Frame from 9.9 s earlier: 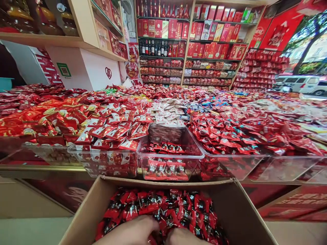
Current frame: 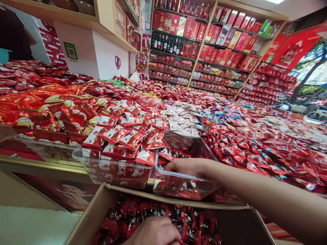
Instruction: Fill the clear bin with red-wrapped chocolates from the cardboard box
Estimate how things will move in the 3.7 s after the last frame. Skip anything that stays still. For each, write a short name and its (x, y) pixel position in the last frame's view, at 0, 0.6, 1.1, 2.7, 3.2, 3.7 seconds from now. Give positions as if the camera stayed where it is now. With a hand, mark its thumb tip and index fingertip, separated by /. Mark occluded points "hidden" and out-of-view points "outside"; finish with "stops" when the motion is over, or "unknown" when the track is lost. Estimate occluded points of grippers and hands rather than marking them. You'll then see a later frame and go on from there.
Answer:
left hand: outside (171, 241)/(176, 244) outside outside stops
right hand: (172, 190)/(163, 185) (166, 185)/(164, 180) (171, 180)/(166, 181) (166, 190)/(165, 181) (167, 190)/(166, 178) (170, 188)/(165, 184)

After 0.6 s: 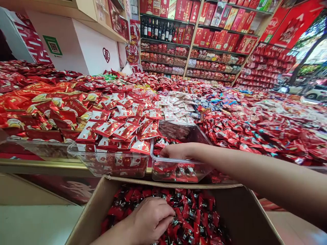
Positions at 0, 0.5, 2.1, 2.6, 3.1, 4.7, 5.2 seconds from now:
left hand: (170, 218)/(175, 221) (170, 225)/(173, 225) (168, 233)/(169, 233) (167, 235)/(169, 233) (169, 234)/(170, 232) (159, 214)/(164, 213) (173, 200)/(169, 210)
right hand: (163, 171)/(161, 168) (168, 167)/(164, 168) (163, 176)/(163, 168) (164, 176)/(163, 166) (167, 174)/(163, 171) (172, 230)/(174, 231) (182, 196)/(182, 204)

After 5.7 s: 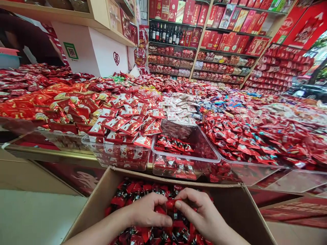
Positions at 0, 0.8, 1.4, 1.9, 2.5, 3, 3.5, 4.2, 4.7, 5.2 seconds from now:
red-wrapped chocolate: (173, 208) (171, 218) (166, 148) (166, 150) (166, 151) (168, 151) hidden hidden hidden hidden
left hand: (172, 226)/(174, 218) (166, 197)/(166, 215) (167, 206)/(166, 212) (167, 211)/(168, 214) (166, 213)/(167, 217) (166, 213)/(166, 216) (166, 213)/(166, 218) (165, 215)/(165, 220) (164, 216)/(165, 221) (164, 218)/(166, 222)
right hand: (177, 203)/(176, 206) (182, 227)/(184, 219) (168, 151)/(172, 145) unknown

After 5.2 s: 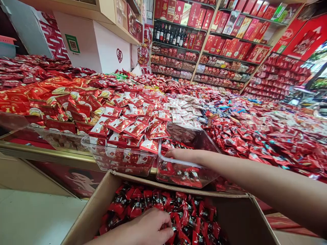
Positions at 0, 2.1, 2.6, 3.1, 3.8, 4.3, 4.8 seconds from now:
red-wrapped chocolate: hidden (180, 137) (175, 146) hidden hidden hidden hidden
right hand: (175, 168)/(165, 164) (181, 137)/(183, 138) (177, 144)/(179, 141) unknown

